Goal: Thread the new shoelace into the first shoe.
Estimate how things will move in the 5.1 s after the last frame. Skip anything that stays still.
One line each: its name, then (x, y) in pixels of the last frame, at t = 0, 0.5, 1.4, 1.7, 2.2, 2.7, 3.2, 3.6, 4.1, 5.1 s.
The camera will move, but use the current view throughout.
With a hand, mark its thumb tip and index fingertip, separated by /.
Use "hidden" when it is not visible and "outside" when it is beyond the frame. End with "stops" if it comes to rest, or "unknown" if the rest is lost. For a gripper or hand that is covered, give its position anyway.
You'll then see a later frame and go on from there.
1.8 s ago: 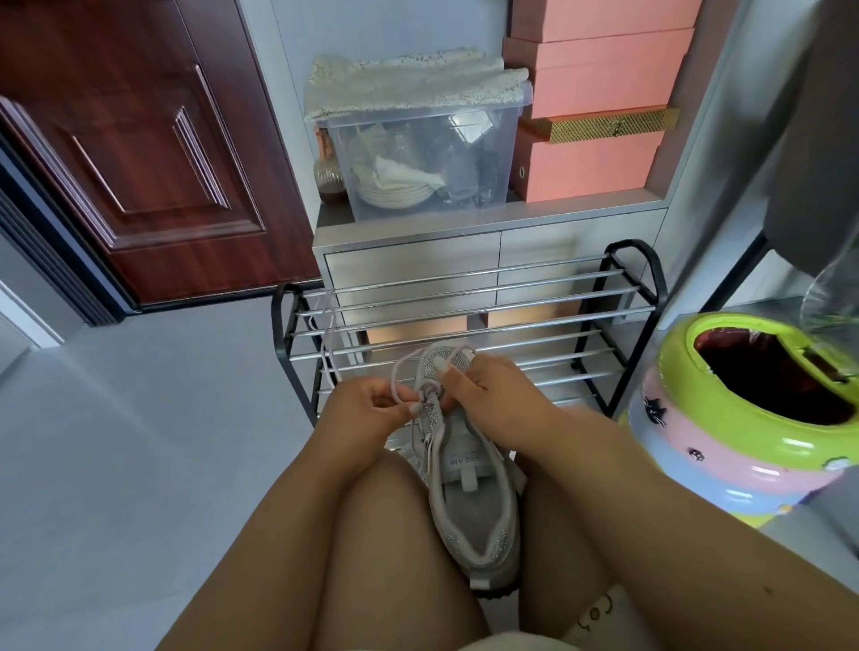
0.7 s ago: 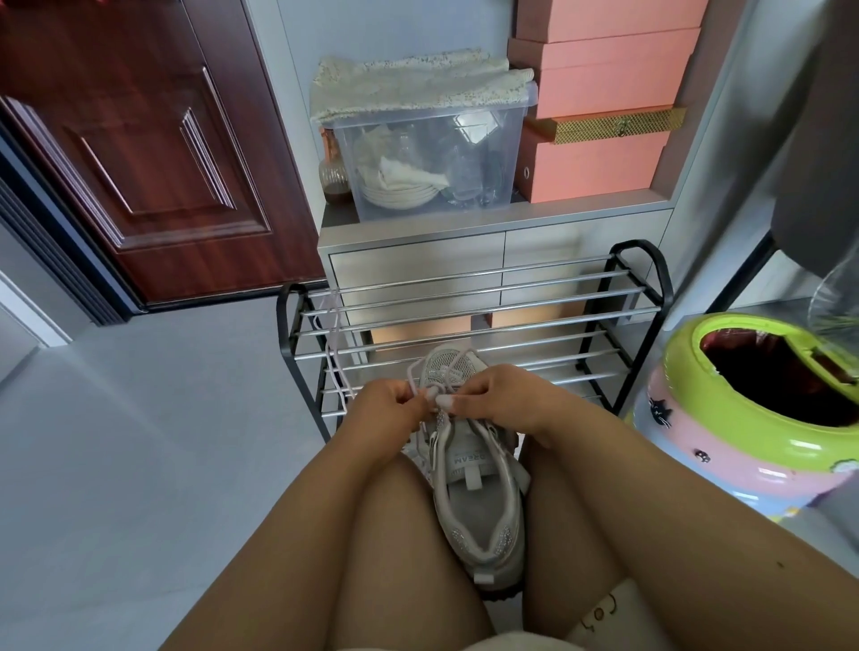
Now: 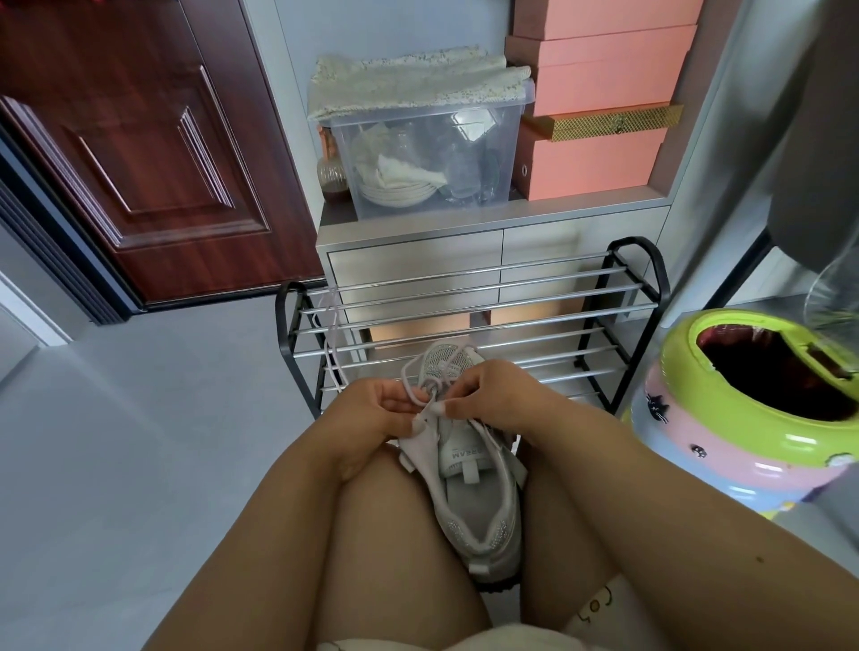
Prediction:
pale pink shoelace: (431, 385) (450, 376) (439, 382) (439, 380) (446, 390) (439, 389) (439, 386) (444, 371) (481, 367) (471, 377)
left hand: (416, 435)/(430, 403) (415, 435)/(426, 402) (369, 291)/(393, 298) (368, 324)/(382, 335) (410, 366)/(411, 382) (416, 398)/(412, 387) (399, 379)/(400, 380) (459, 290)/(477, 271) (482, 359)/(475, 377) (469, 383)/(456, 398)
right hand: (430, 409)/(443, 411) (457, 375)/(468, 375) (464, 374)/(483, 386) (465, 362)/(491, 379) (477, 407)/(504, 408) (484, 461)/(515, 470) (478, 365)/(486, 399) (429, 387)/(432, 390) (529, 275)/(507, 285) (485, 378)/(493, 376)

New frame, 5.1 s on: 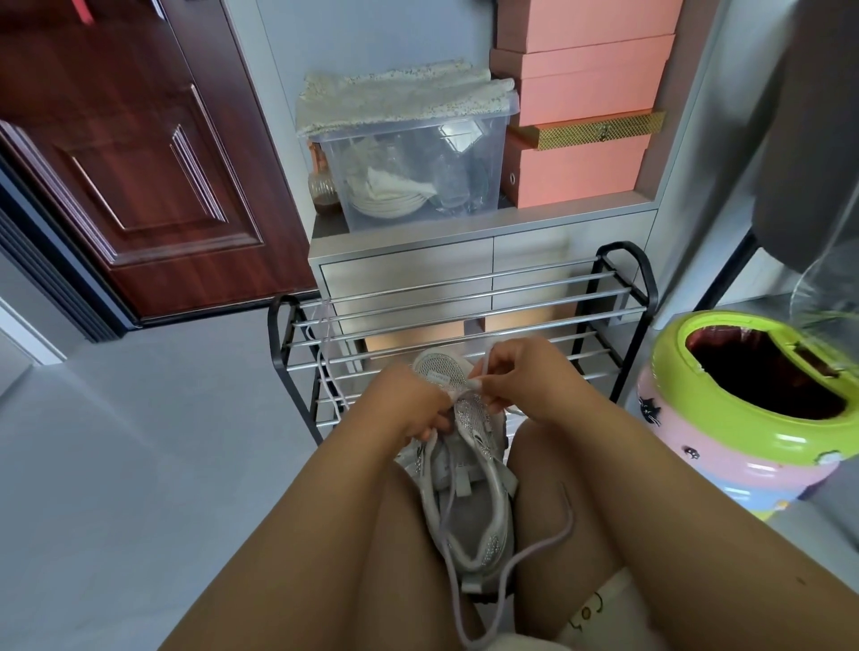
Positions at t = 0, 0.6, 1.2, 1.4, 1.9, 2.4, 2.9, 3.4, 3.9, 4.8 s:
pale pink shoelace: (460, 387) (460, 396) (459, 400) (456, 399) (458, 404) (457, 401) (452, 397) (458, 400) (444, 403) (442, 401)
left hand: (458, 392)/(446, 408) (462, 418)/(458, 415) (459, 407)/(461, 412) (444, 403)/(460, 417) (461, 412)/(461, 418) (450, 411)/(454, 423) (405, 355)/(421, 365) (460, 415)/(450, 423) (399, 405)/(391, 419) (427, 415)/(404, 434)
right hand: (474, 387)/(482, 384) (475, 397)/(481, 398) (462, 405)/(478, 406) (448, 378)/(471, 405) (453, 434)/(463, 401) (477, 426)/(471, 404) (477, 426)/(468, 398) (471, 428)/(464, 387) (480, 426)/(475, 395) (474, 426)/(471, 390)

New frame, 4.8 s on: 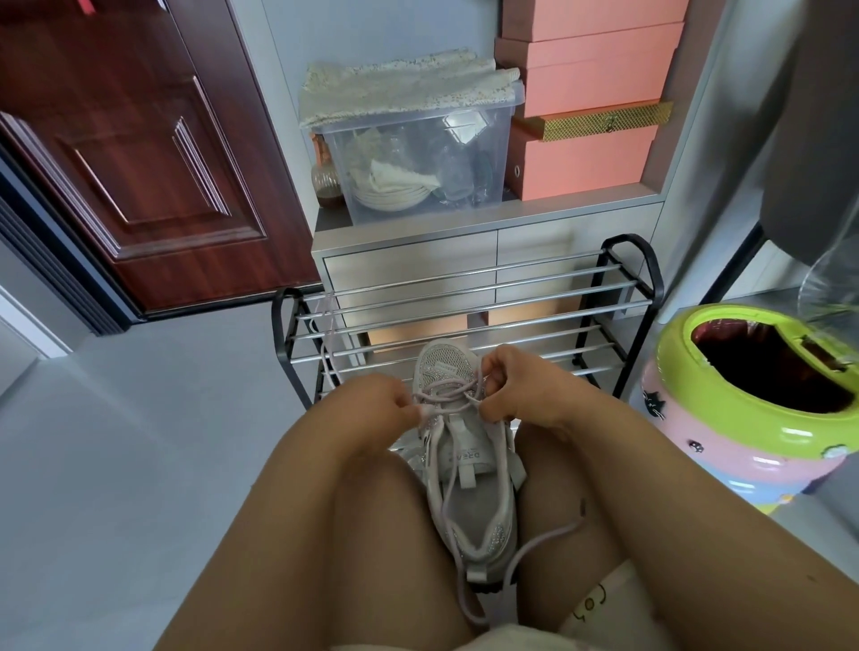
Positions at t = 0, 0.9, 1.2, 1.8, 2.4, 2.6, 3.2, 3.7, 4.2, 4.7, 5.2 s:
pale pink shoelace: (447, 393) (441, 391) (423, 393) (443, 389) (429, 395) (423, 398) (427, 400) (429, 401) (441, 397) stops
left hand: (432, 407)/(408, 426) (341, 298)/(356, 316) (357, 257)/(372, 269) (438, 357)/(444, 363) (401, 362)/(405, 394) (399, 396)/(393, 419) (413, 410)/(408, 422) (425, 404)/(420, 425) (433, 416)/(427, 425) (459, 427)/(423, 426) (417, 425)/(424, 398)
right hand: (479, 418)/(475, 383) (456, 371)/(473, 354) (414, 420)/(424, 427) (439, 367)/(461, 383) (427, 359)/(446, 401) (419, 373)/(465, 432) (438, 445)/(438, 428) (420, 445)/(435, 436) (460, 451)/(445, 432) (483, 440)/(459, 429) (459, 428)/(446, 414)

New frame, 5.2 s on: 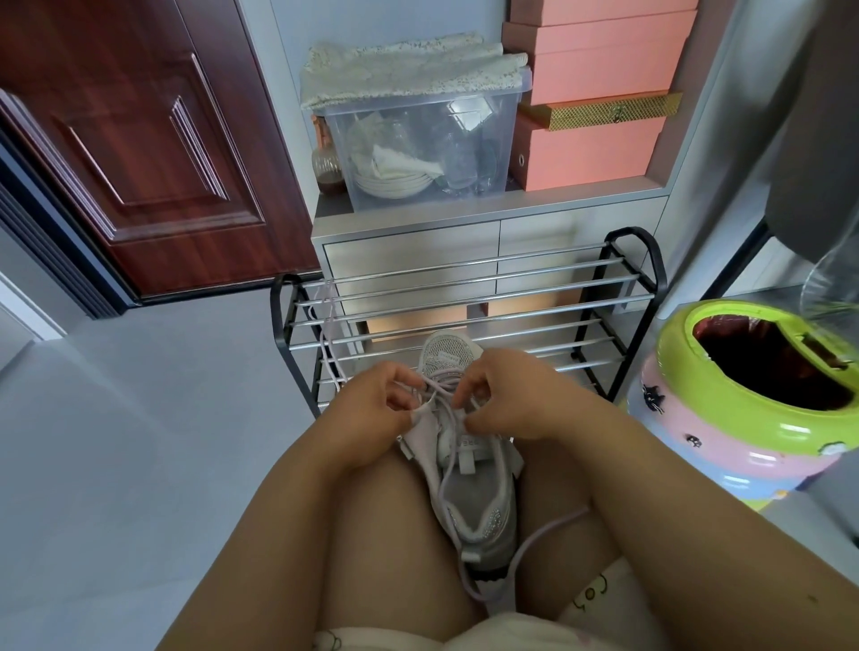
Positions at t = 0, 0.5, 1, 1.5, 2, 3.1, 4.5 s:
pale pink shoelace: (442, 389) (432, 392) (450, 382) (446, 384) (452, 383) (489, 377) (458, 396)
left hand: (417, 414)/(424, 387) (419, 411)/(428, 381) (426, 372)/(419, 389) (426, 364)/(415, 396) (422, 416)/(409, 424) (478, 414)/(501, 409) (418, 357)/(444, 393)
right hand: (460, 417)/(446, 403) (437, 396)/(438, 394) (515, 304)/(524, 311) (465, 387)/(497, 390) (554, 267)/(554, 301) (484, 298)/(472, 349) (473, 363)/(483, 370)

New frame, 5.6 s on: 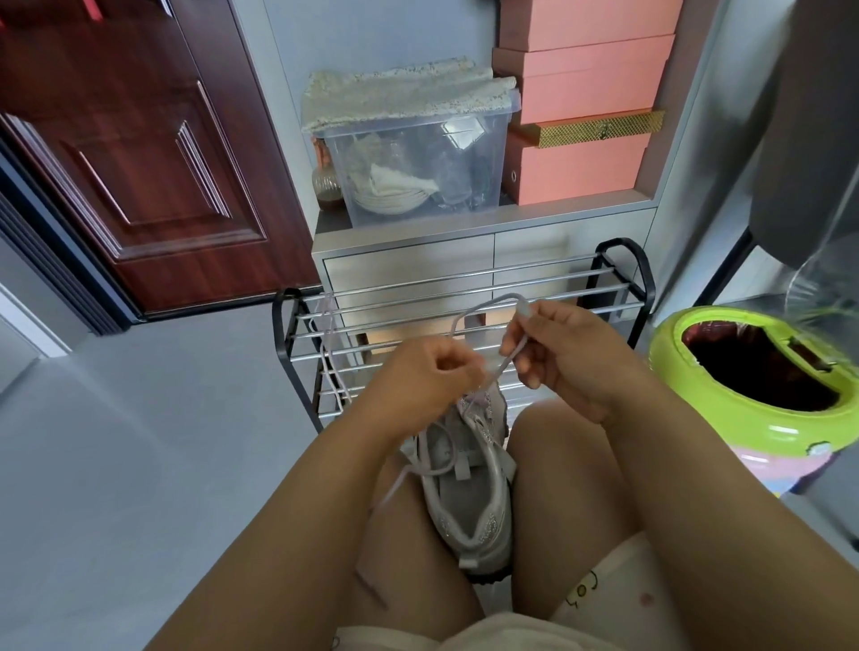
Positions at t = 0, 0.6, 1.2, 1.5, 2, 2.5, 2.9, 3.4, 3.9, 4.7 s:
pale pink shoelace: (493, 376) (482, 360) (472, 389) (468, 388) (463, 389) (457, 387) (461, 391) (464, 390) (450, 396) (466, 397)
left hand: (488, 365)/(484, 367) (480, 358)/(493, 378) (482, 407)/(476, 429) (466, 428)/(477, 419) (467, 433)/(483, 421) (431, 369)/(475, 417) (458, 402)/(474, 418) (458, 401)/(467, 415) (392, 389)/(394, 412) (472, 415)/(470, 426)
right hand: (515, 305)/(509, 338) (488, 331)/(481, 337) (485, 386)/(490, 370) (484, 392)/(487, 374) (475, 394)/(478, 378) (441, 404)/(458, 390) (475, 421)/(474, 385) (493, 429)/(478, 389) (491, 433)/(475, 389) (488, 437)/(475, 373)

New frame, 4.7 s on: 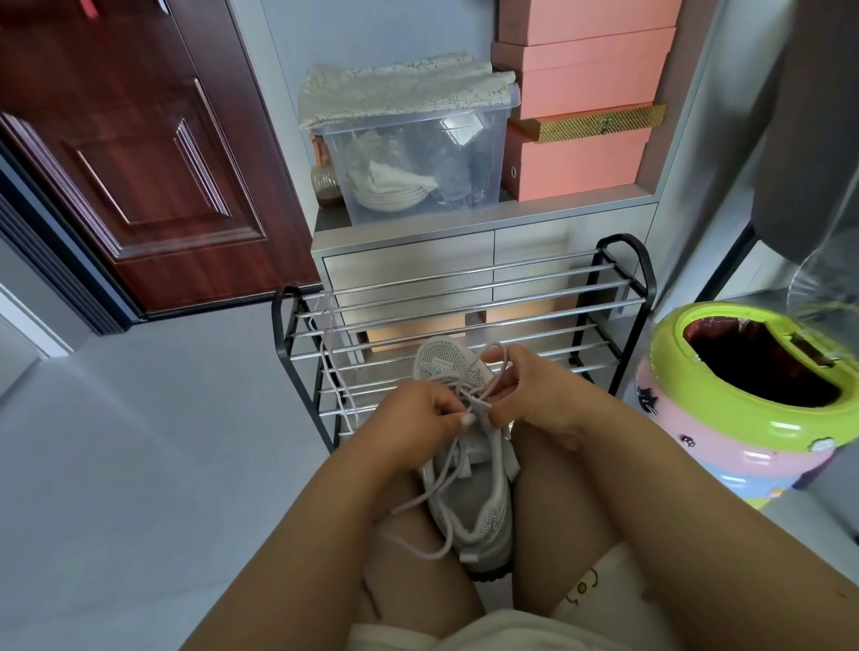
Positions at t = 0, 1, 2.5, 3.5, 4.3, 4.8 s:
pale pink shoelace: (466, 395) (451, 391) (408, 392) (419, 396) stops
left hand: (472, 413)/(470, 424) (380, 338)/(387, 360) (404, 346)/(413, 361) (405, 417)/(403, 401) (409, 415)/(411, 409) (420, 419)/(414, 415)
right hand: (489, 435)/(475, 370) (481, 425)/(471, 364) (398, 408)/(407, 413) (417, 405)/(463, 431) (427, 381)/(445, 418) (422, 429)/(428, 429)

